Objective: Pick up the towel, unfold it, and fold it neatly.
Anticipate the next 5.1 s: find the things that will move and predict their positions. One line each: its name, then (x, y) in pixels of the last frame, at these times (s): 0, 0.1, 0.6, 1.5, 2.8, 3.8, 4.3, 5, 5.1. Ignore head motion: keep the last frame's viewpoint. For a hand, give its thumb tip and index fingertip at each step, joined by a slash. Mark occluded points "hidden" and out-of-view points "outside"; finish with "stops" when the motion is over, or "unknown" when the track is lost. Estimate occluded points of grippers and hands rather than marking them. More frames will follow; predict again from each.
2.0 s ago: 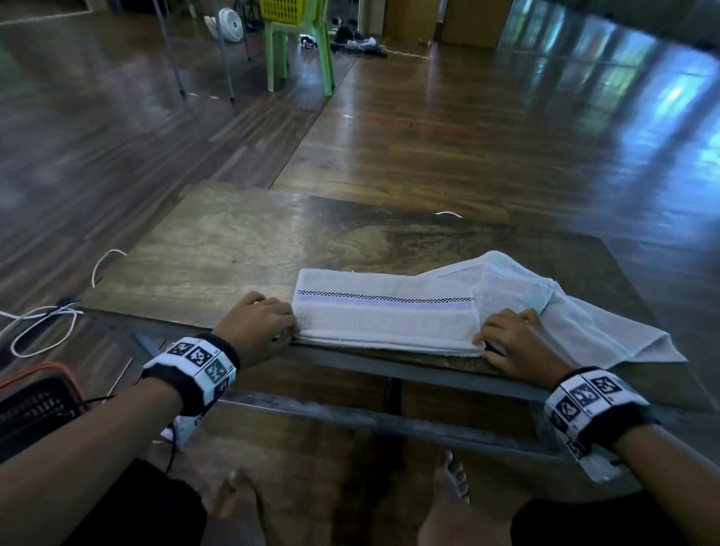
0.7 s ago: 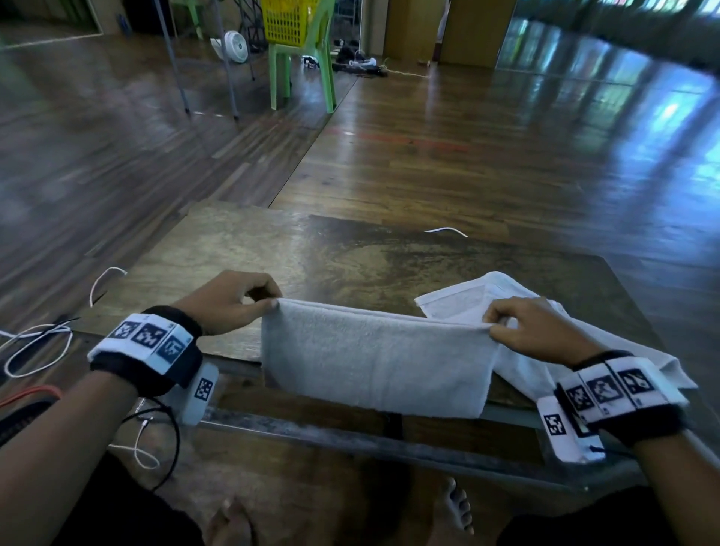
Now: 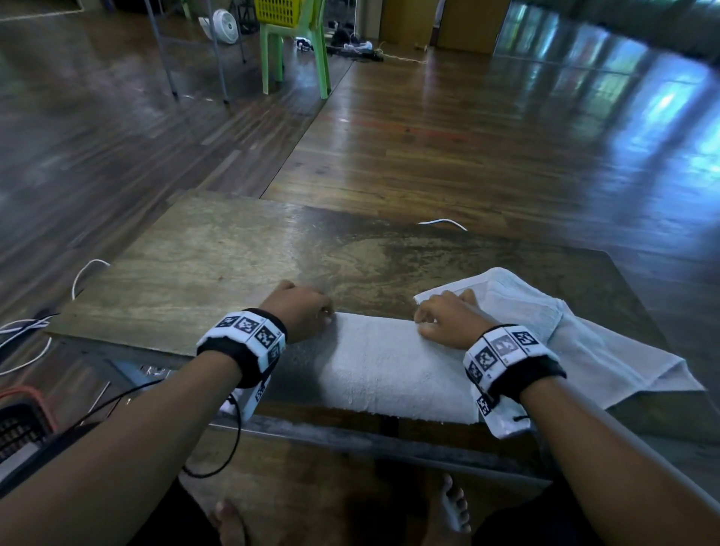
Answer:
white towel with checkered stripe: (377, 364) (376, 364) (371, 364) (325, 333) (381, 339) (356, 337) (357, 366) stops
left hand: (329, 312)/(334, 308) (332, 312)/(333, 311) (320, 303)/(325, 299) (381, 370)/(385, 352) (378, 352)/(365, 350) (304, 317)/(296, 322) (332, 315)/(336, 314) (328, 308)/(331, 308) (328, 307)/(331, 305)
right hand: (422, 318)/(417, 322) (422, 317)/(417, 322) (431, 313)/(422, 313) (424, 321)/(422, 315) (433, 290)/(426, 280) (356, 282)/(352, 279) (384, 319)/(384, 315) (382, 307)/(381, 306) (390, 322)/(385, 316)

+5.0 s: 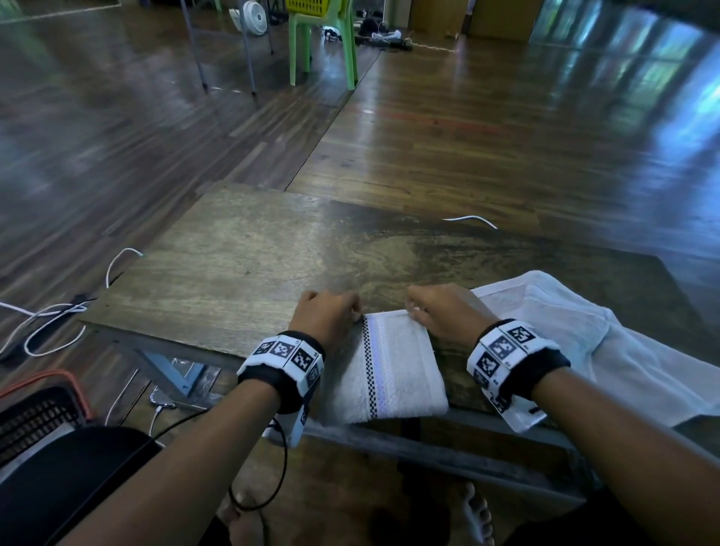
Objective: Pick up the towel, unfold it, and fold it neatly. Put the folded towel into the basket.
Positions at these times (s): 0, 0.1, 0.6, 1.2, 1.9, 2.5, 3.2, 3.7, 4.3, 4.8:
white towel with checkered stripe: (382, 366) (380, 369) (387, 362) (381, 342) (380, 347) (393, 370) (294, 350) hidden hidden outside
left hand: (356, 308)/(358, 307) (356, 307)/(359, 305) (378, 347)/(367, 311) (367, 322)/(353, 290) (335, 334)/(324, 350) (346, 347)/(346, 344) (183, 226)/(205, 210) outside unknown
right hand: (413, 309)/(411, 308) (420, 325)/(415, 318) (399, 342)/(405, 310) (399, 322)/(403, 292) (412, 330)/(423, 347) (438, 353)/(434, 349) (455, 212)/(434, 235) outside outside outside/(12, 517)

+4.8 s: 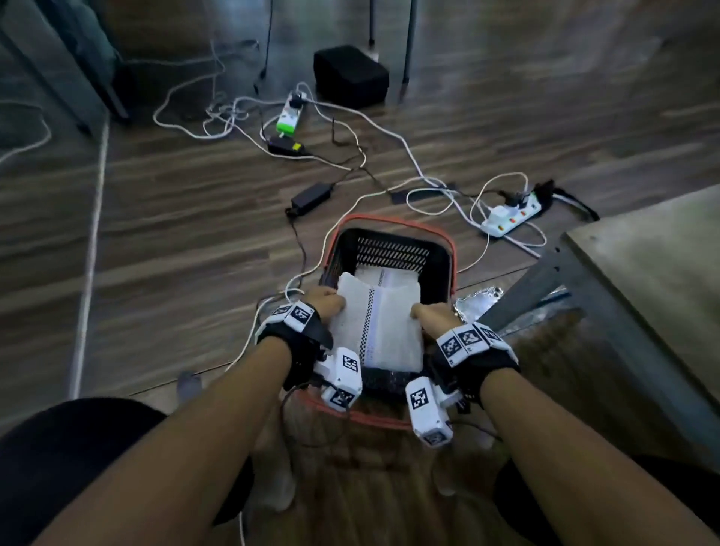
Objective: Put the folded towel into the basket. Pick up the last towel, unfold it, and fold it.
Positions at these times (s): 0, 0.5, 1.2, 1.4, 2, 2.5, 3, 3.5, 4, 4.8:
white towel with checkered stripe: (378, 323) (386, 281) (386, 283) (382, 287) (384, 284) (394, 304) hidden hidden hidden hidden
left hand: (339, 306)/(343, 310) (361, 271)/(364, 271) (374, 275)/(369, 257) (372, 279)/(367, 262) (371, 285)/(365, 277) (426, 201)/(398, 202) outside unknown
right hand: (413, 313)/(413, 322) (413, 277)/(415, 284) (406, 279)/(412, 260) (398, 286)/(407, 266) (396, 291)/(406, 282) (491, 201)/(500, 221) outside unknown

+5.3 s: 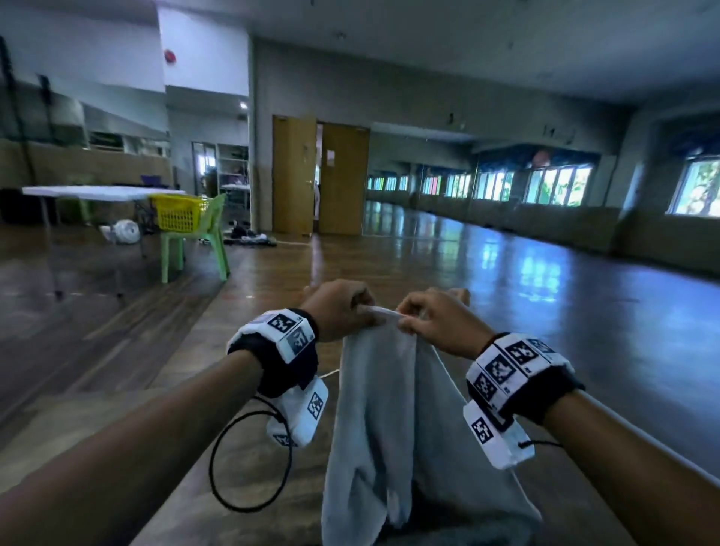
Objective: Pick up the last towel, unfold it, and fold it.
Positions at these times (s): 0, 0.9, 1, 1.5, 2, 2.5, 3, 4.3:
white towel with checkered stripe: (405, 439) (188, 454) (207, 448) (164, 489) (203, 483) (187, 501) (228, 467) (268, 337)
left hand: (385, 317)/(374, 313) (132, 316)/(112, 318) (126, 305)/(111, 311) (230, 297)/(228, 296) (244, 310)/(236, 320) (257, 326)/(234, 333) (161, 346)/(130, 348) (138, 185)/(138, 185)
right hand: (396, 319)/(395, 319) (330, 270)/(330, 274) (345, 276)/(345, 281) (249, 327)/(247, 331) (262, 320)/(266, 324) (275, 308)/(279, 306) (354, 266)/(355, 266) (372, 199)/(372, 198)

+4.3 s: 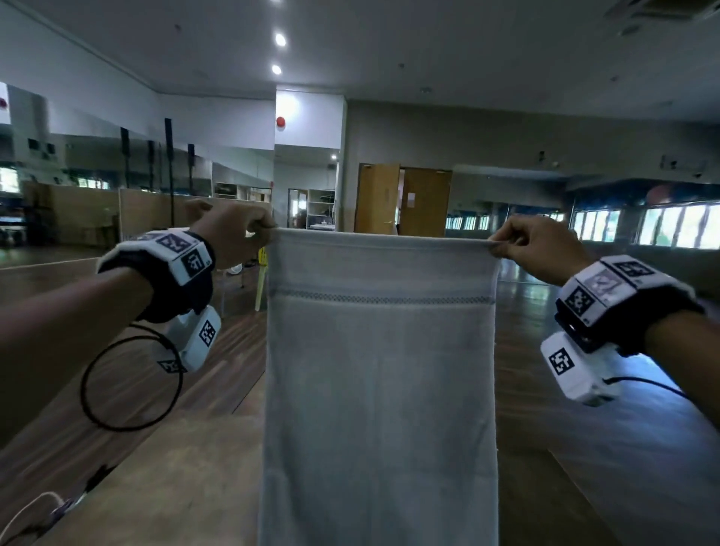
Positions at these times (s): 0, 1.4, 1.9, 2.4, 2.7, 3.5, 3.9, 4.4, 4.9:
white towel with checkered stripe: (380, 394) (366, 522) (365, 529) (364, 530) (364, 529) (363, 526) (363, 513) (366, 525) (369, 539)
left hand: (269, 234)/(269, 234) (279, 535)/outside outside outside outside outside outside (264, 488)/(266, 483) (269, 411)/(272, 409)
right hand: (490, 249)/(491, 248) outside outside outside outside outside outside (485, 504)/(478, 495) (489, 435)/(485, 433)

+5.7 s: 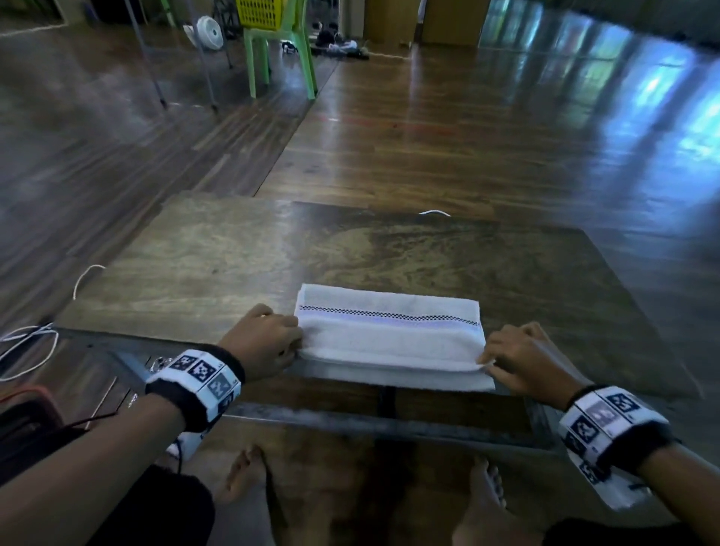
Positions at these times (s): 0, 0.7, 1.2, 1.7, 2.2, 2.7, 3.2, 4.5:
white towel with checkered stripe: (390, 335) (391, 305) (391, 308) (390, 309) (386, 322) (392, 353) (394, 346) (386, 327)
left hand: (280, 368)/(284, 362) (301, 323)/(304, 324) (300, 327)/(305, 326) (305, 361)/(307, 327) (287, 344)/(292, 333) (291, 303)/(291, 303) (307, 285)/(312, 278) (379, 320)/(370, 291)
right hand: (492, 383)/(486, 373) (492, 340)/(486, 331) (496, 350)/(487, 338) (485, 369)/(482, 343) (500, 368)/(495, 353) (503, 322)/(495, 320) (479, 303)/(471, 303) (399, 319)/(408, 291)

